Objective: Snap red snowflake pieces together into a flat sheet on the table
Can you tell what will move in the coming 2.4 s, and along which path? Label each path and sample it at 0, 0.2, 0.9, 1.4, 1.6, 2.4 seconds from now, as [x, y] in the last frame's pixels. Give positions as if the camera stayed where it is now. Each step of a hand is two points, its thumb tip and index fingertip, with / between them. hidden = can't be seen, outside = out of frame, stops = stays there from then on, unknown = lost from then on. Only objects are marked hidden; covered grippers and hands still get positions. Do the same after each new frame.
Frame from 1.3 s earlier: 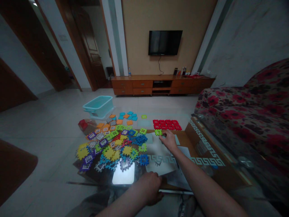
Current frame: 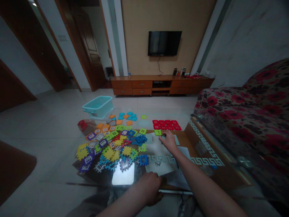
left hand: [164, 197]/[161, 186] [163, 197]/[160, 186] [153, 181]/[152, 176] [124, 154]/[126, 151] [118, 153]/[120, 150] [123, 154]/[125, 150]
right hand: [161, 136]/[161, 135] [161, 136]/[161, 135] [164, 136]/[162, 135] [156, 155]/[155, 155] [151, 154]/[149, 149] [148, 153]/[148, 149]

